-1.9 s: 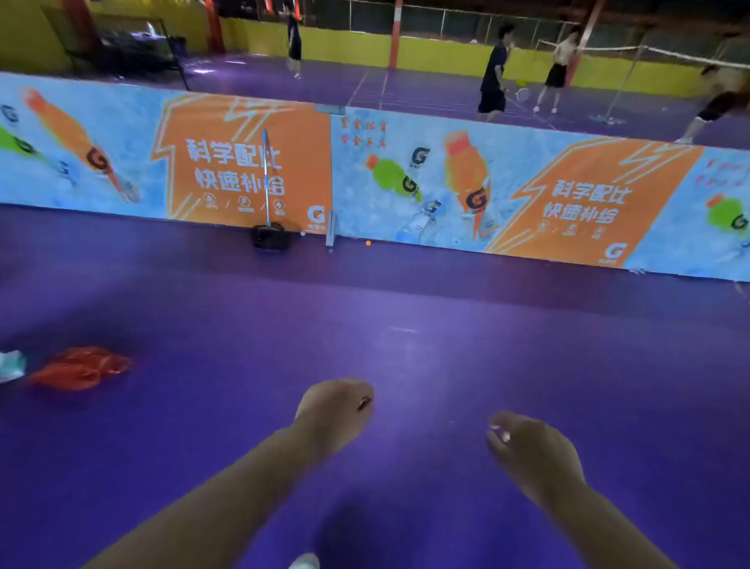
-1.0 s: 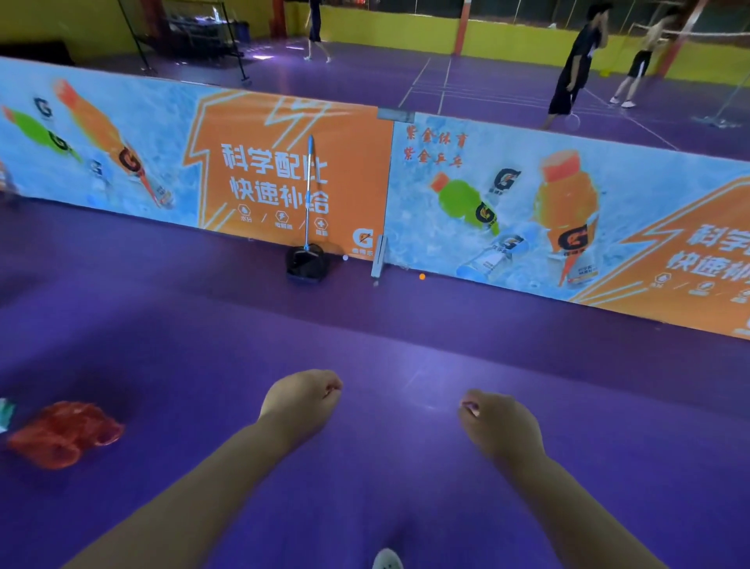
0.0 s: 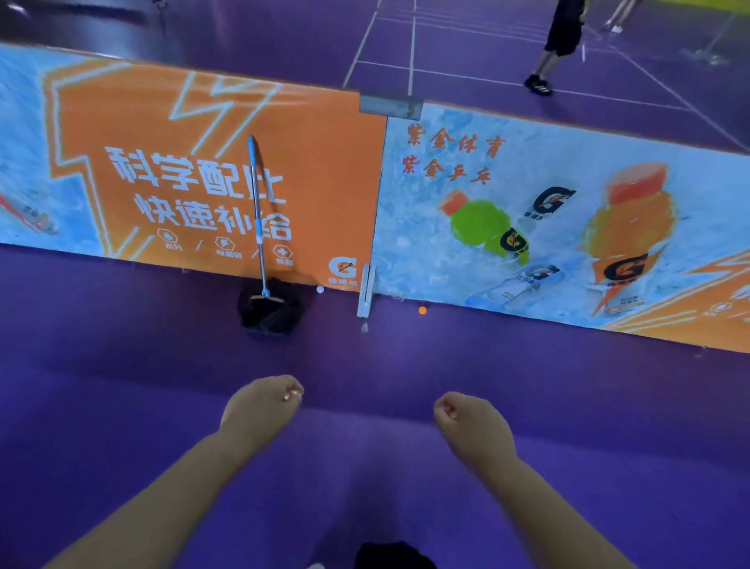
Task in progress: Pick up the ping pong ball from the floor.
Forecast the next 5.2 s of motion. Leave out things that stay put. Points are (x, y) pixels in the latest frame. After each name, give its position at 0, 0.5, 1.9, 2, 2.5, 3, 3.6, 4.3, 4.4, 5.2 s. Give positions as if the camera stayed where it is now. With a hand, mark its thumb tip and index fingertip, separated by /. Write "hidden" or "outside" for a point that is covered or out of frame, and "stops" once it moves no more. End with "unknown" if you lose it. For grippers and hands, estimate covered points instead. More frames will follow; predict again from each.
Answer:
white ping pong ball: (320, 289) (320, 289) hidden hidden (360, 295) (389, 296) (460, 270) (689, 339) (739, 363) outside
orange ping pong ball: (422, 311) (422, 311) (422, 311) (422, 311) (422, 311) (416, 314) (484, 297) outside outside outside
left hand: (293, 391)/(301, 390) (332, 257)/(336, 261) (322, 294)/(322, 284) (318, 296)/(318, 290) (361, 295)/(362, 292) (388, 295)/(392, 292) (463, 268)/(463, 266) (697, 340)/(696, 338) (743, 368)/(746, 362) outside
right hand: (443, 408)/(438, 412) (431, 271)/(425, 276) (392, 315)/(396, 301) (394, 318)/(399, 304) (410, 316)/(413, 307) (415, 315)/(415, 311) (482, 288)/(485, 286) outside outside outside

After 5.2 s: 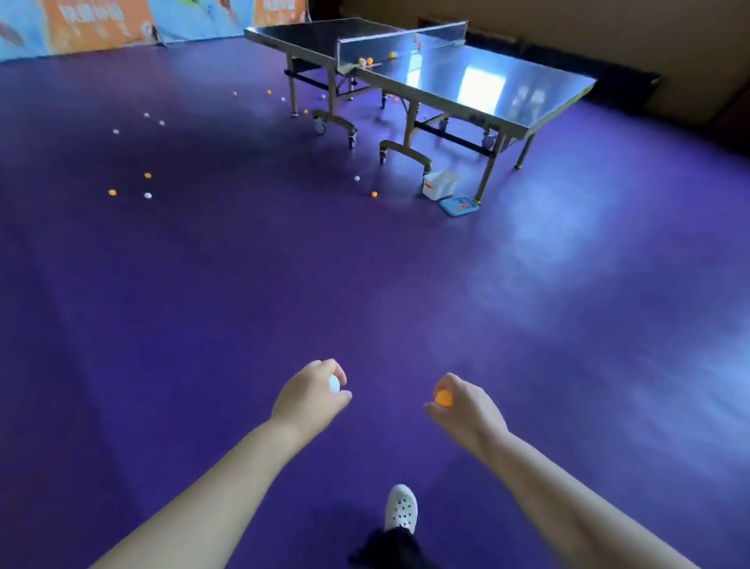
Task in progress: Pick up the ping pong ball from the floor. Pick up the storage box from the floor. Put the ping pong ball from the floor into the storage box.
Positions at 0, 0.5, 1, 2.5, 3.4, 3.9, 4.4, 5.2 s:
white storage box with orange latches: (439, 184) (439, 184) (439, 184) (439, 184) (439, 184) (436, 186) (417, 188) (356, 170)
white ping pong ball: (334, 384) (408, 197) (383, 131) (412, 77) (413, 144) (419, 153) (360, 151) (360, 151)
orange ping pong ball: (444, 398) (473, 211) (437, 144) (434, 87) (428, 157) (419, 160) stops
left hand: (344, 389)/(340, 384) (409, 214)/(406, 211) (386, 141)/(384, 141) (409, 87)/(413, 88) (415, 164)/(416, 163) (421, 171)/(423, 168) (406, 179)/(403, 176) (347, 164)/(345, 165)
right hand: (434, 404)/(440, 399) (465, 226)/(469, 227) (431, 160)/(436, 162) (432, 103)/(434, 102) (428, 168)/(433, 169) (432, 185)/(432, 188) (420, 189)/(420, 187) (374, 167)/(375, 170)

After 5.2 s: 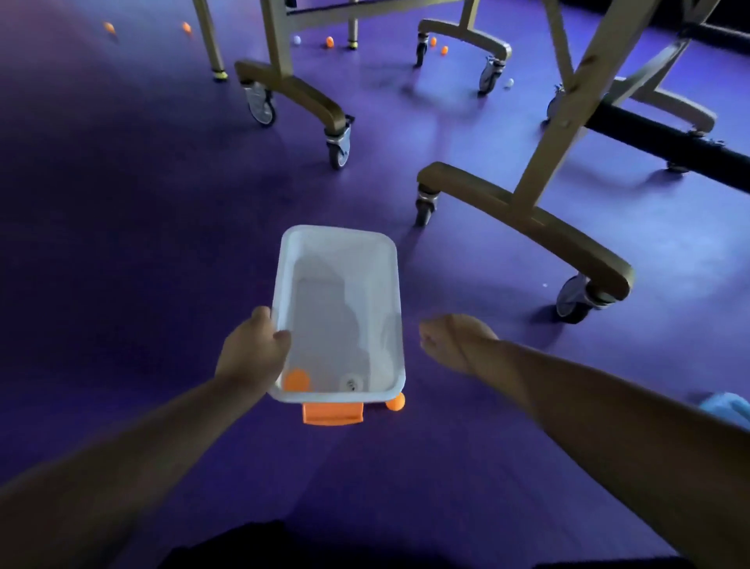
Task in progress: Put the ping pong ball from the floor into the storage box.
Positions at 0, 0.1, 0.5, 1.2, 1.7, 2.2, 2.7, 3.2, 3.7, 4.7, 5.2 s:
white storage box with orange latches: (337, 317) (307, 336) (248, 367) (210, 329) (187, 311) outside hidden hidden hidden hidden hidden
orange ping pong ball: (396, 401) (396, 401) (389, 399) (304, 335) (218, 269) outside stops
white ping pong ball: (337, 302) (337, 302) (337, 302) (334, 296) (202, 264) outside stops
left hand: (278, 329)/(269, 330) (241, 353)/(233, 354) (175, 390)/(167, 393) (142, 360)/(143, 359) (99, 343)/(101, 345) unknown
right hand: (427, 334)/(426, 338) (409, 367)/(405, 369) (381, 408)/(373, 395) (322, 313)/(316, 290) (159, 256)/(182, 257) unknown

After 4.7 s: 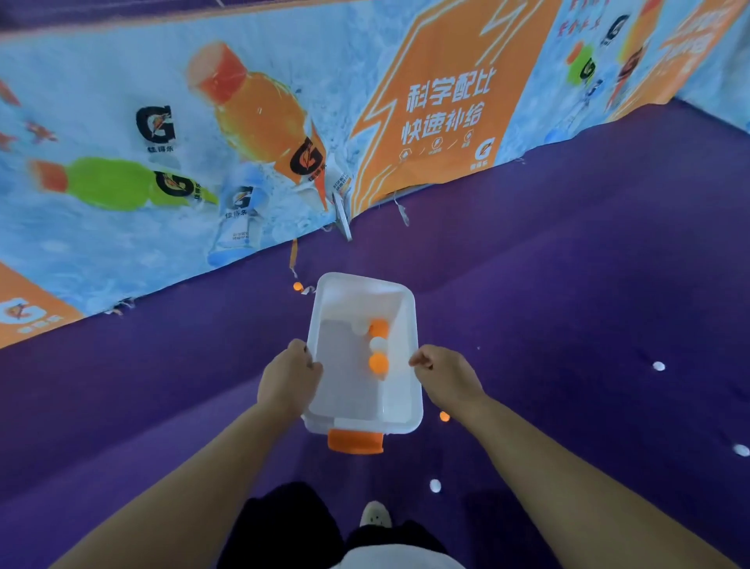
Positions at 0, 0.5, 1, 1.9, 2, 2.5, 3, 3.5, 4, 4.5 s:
white storage box with orange latches: (363, 355) (368, 243) (375, 260) (373, 296) (372, 297) (365, 293) (360, 293) (353, 288) (355, 289) (359, 292)
orange ping pong ball: (341, 300) (341, 300) (341, 300) hidden hidden hidden (347, 278) (334, 271) (334, 271) hidden
white ping pong ball: (334, 280) (334, 280) (334, 280) (334, 280) (334, 280) (347, 282) (362, 283) hidden hidden hidden
orange ping pong ball: (298, 286) (298, 286) (298, 286) (298, 286) (298, 286) (298, 286) (298, 286) (298, 286) (298, 284) (350, 292)
left hand: (308, 363)/(301, 367) (333, 237)/(331, 238) (350, 255)/(349, 256) (341, 303)/(343, 300) (338, 302)/(339, 301) (331, 284)/(333, 280) (361, 283)/(360, 279) (310, 280)/(310, 276) (298, 285)/(297, 281) (347, 285)/(341, 270)
right hand: (422, 361)/(411, 362) (405, 258)/(401, 259) (390, 276)/(394, 279) (387, 309)/(386, 311) (385, 310)/(385, 311) (379, 306)/(378, 306) (373, 304)/(373, 305) (366, 299)/(366, 299) (368, 300)/(368, 300) (373, 305)/(372, 306)

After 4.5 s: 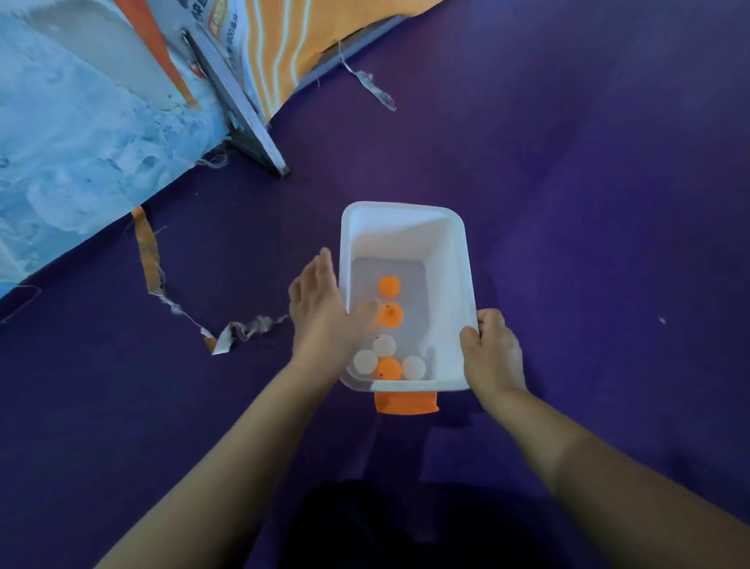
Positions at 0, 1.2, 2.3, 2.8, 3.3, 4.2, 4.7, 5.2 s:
white storage box with orange latches: (407, 299) outside outside outside outside outside hidden hidden
white ping pong ball: outside outside outside outside (725, 428) stops
left hand: (371, 295)/(325, 248) (721, 382)/(697, 371) outside outside outside outside unknown
right hand: (472, 328)/(469, 330) outside outside outside outside outside unknown

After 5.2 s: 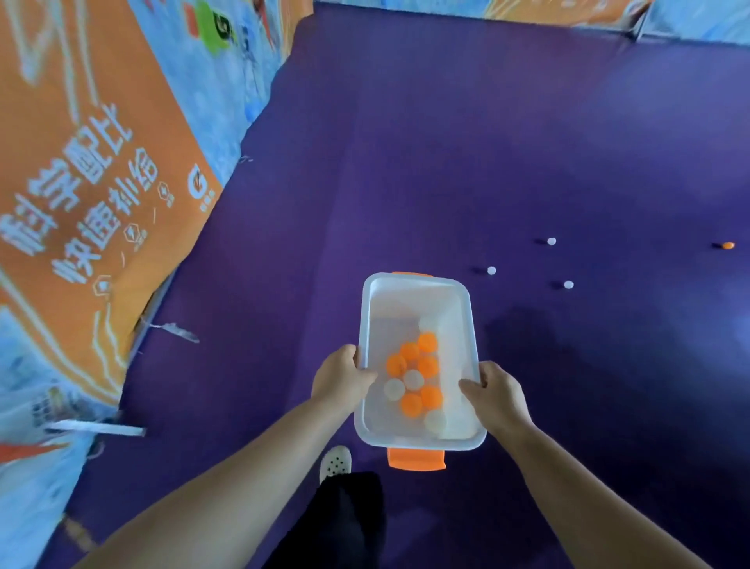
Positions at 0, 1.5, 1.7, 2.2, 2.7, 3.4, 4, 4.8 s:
white storage box with orange latches: (417, 361) (669, 177) (694, 178) (722, 202) (621, 231) (593, 238) (604, 255) (614, 275)
white ping pong ball: (491, 270) (491, 270) (491, 270) hidden hidden (495, 274) (588, 277) (588, 277)
left hand: (369, 370)/(361, 368) (605, 129)/(611, 128) (631, 128)/(635, 128) (658, 161)/(658, 161) (558, 235)/(554, 234) (506, 267)/(507, 267) (583, 236)/(583, 234) (557, 258)/(562, 258)
right hand: (467, 383)/(469, 384) (700, 197)/(705, 196) (727, 197)/(731, 196) outside (642, 241)/(644, 242) (610, 244)/(611, 250) (622, 264)/(624, 267) (628, 285)/(625, 288)

